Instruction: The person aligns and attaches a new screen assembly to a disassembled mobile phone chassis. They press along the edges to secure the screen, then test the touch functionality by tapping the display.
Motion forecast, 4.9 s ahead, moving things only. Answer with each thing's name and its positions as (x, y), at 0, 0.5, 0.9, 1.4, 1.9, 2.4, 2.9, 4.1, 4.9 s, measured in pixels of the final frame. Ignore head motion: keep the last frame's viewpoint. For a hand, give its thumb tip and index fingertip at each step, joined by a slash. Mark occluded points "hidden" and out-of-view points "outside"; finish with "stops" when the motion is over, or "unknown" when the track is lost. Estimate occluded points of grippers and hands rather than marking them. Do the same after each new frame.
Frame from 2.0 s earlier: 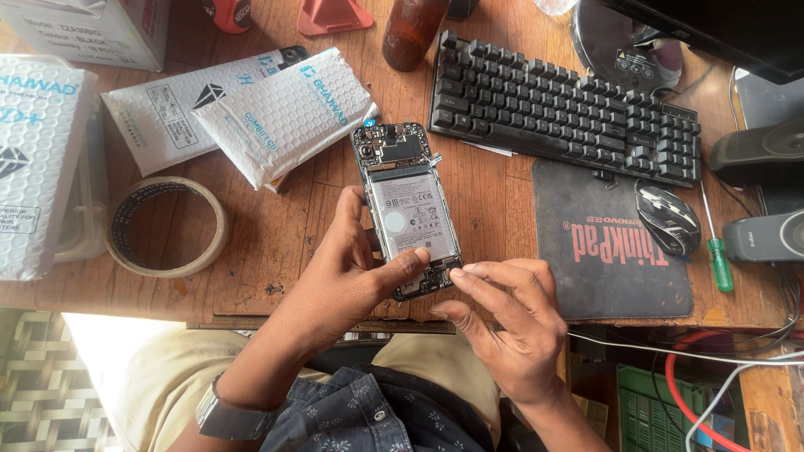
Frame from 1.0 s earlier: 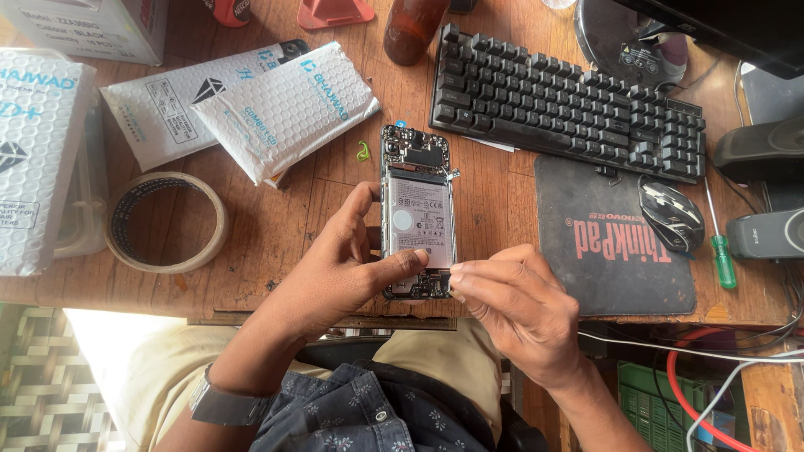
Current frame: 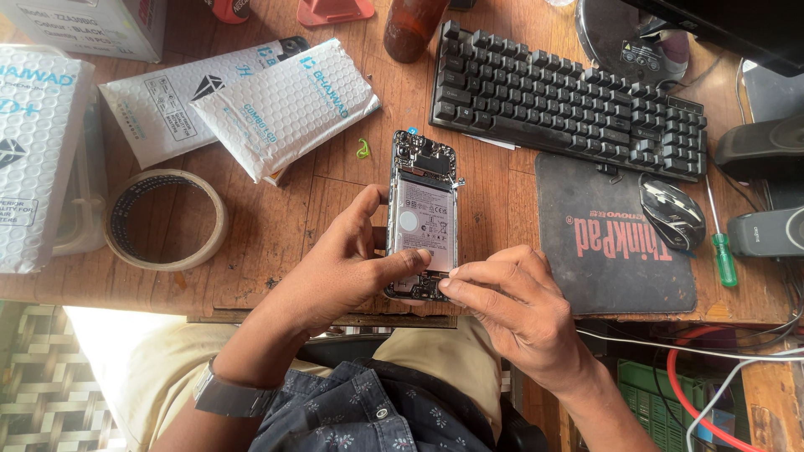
left hand: (425, 259)/(416, 205) (433, 286)/(415, 199) (437, 282)/(415, 196) (437, 294)/(419, 204) (427, 300)/(418, 206) (433, 299)/(419, 202) (437, 292)/(416, 203) (423, 225)/(420, 199) (414, 230)/(409, 200)

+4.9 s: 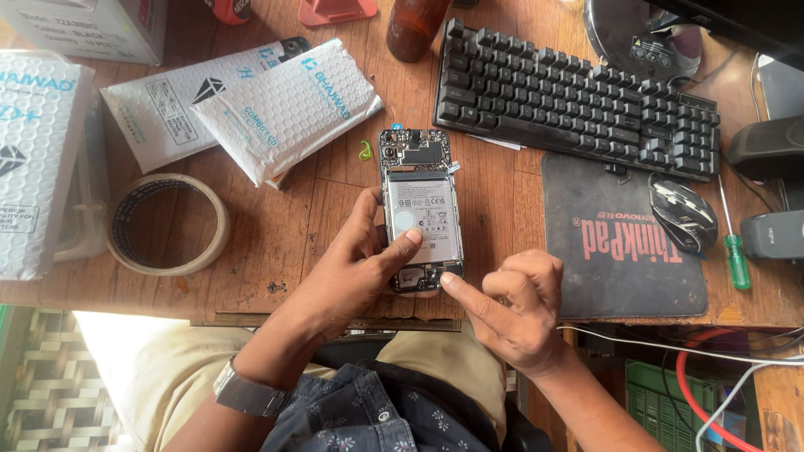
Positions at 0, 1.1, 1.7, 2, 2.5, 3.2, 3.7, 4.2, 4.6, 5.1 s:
left hand: (419, 230)/(414, 198) (420, 230)/(412, 204) (421, 232)/(412, 209) (421, 232)/(412, 203) (421, 233)/(412, 209) (433, 258)/(409, 203) stops
right hand: (462, 293)/(443, 281) (460, 296)/(446, 280) (446, 295)/(435, 283) (450, 296)/(447, 273) (453, 298)/(445, 269) (448, 293)/(445, 271) (442, 297)/(445, 278) (450, 296)/(440, 280) stops

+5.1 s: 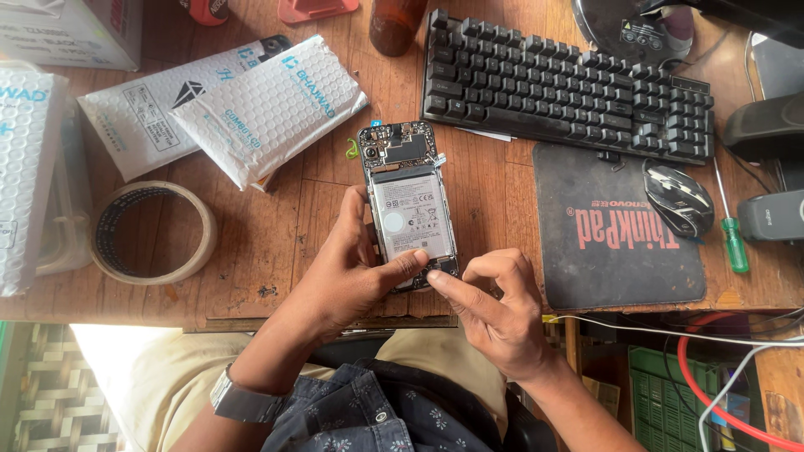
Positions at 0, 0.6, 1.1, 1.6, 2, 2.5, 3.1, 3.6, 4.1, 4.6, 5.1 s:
opened phone chassis with exposed battery: (408, 206) (418, 207) (451, 235) (451, 243) (448, 246) (443, 251) (440, 252) (437, 249) (427, 247) (421, 244) (419, 243)
left hand: (425, 255)/(401, 198) (431, 257)/(408, 202) (455, 272)/(447, 222) (422, 215)/(435, 205) (423, 218)/(434, 201) (427, 216)/(431, 205) (424, 221)/(425, 204) (421, 214)/(426, 191) (352, 177)/(432, 173) (351, 184)/(424, 178) (345, 186)/(426, 181)
right hand: (447, 292)/(434, 277) (439, 297)/(433, 285) (466, 259)/(462, 235) (470, 264)/(466, 241) (467, 267)/(463, 244) (461, 270)/(457, 248) (460, 270)/(455, 253) (458, 266)/(454, 240) (447, 242)/(450, 215) (419, 223)/(423, 209) (408, 230)/(412, 215)

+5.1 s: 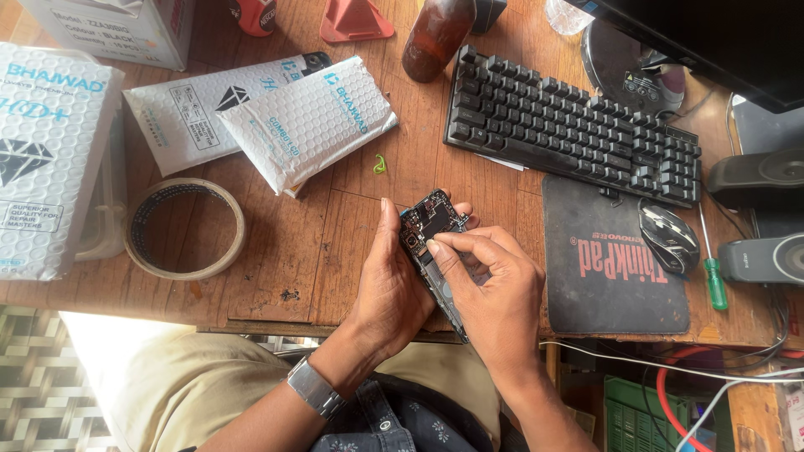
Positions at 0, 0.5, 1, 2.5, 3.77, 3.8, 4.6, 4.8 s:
right hand: (435, 249)/(439, 235) (430, 252)/(438, 237) (437, 252)/(439, 242) (440, 246)/(447, 241) (441, 261)/(444, 240) (441, 261)/(444, 240) (444, 261)/(446, 242) (441, 273)/(446, 245)

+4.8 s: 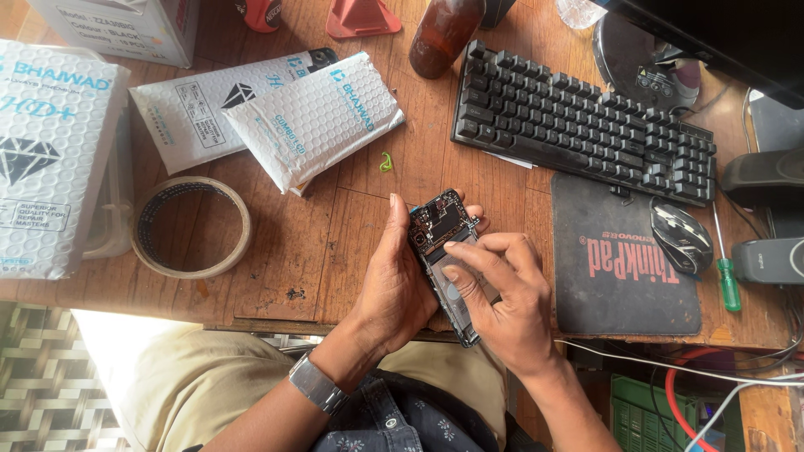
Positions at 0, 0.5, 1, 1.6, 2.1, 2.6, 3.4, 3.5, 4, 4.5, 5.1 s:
right hand: (446, 272)/(451, 244) (445, 277)/(442, 245) (449, 271)/(439, 247) (442, 262)/(437, 238) (439, 258)/(442, 241) (427, 258)/(434, 243) (443, 268)/(443, 246) (440, 270)/(440, 248) (440, 276)/(431, 252) (440, 268)/(436, 250) (443, 266)/(438, 245)

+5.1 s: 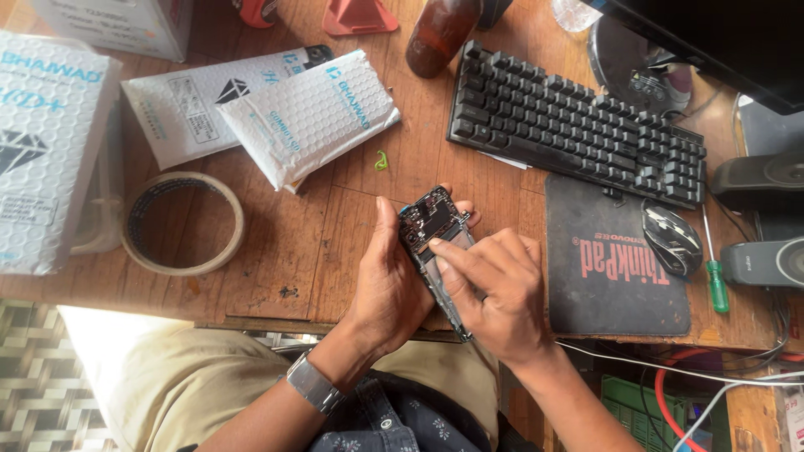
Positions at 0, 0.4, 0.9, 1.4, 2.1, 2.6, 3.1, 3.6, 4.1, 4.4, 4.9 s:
left hand: (375, 200)/(449, 193) (368, 200)/(444, 191) (374, 194)/(451, 193) (376, 194)/(455, 201) (374, 195)/(450, 199) (376, 196)/(452, 201) (378, 196)/(462, 209) (381, 196)/(461, 208) (381, 196)/(461, 210) (384, 196)/(450, 198) (378, 191)/(454, 201)
right hand: (440, 264)/(435, 243) (456, 252)/(453, 234) (468, 235)/(472, 215) (461, 244)/(458, 228) (459, 254)/(456, 233) (463, 235)/(465, 222) (458, 241)/(459, 227) (462, 244)/(455, 228) (474, 253)/(452, 228) (474, 254)/(452, 231) (471, 246)/(460, 226)

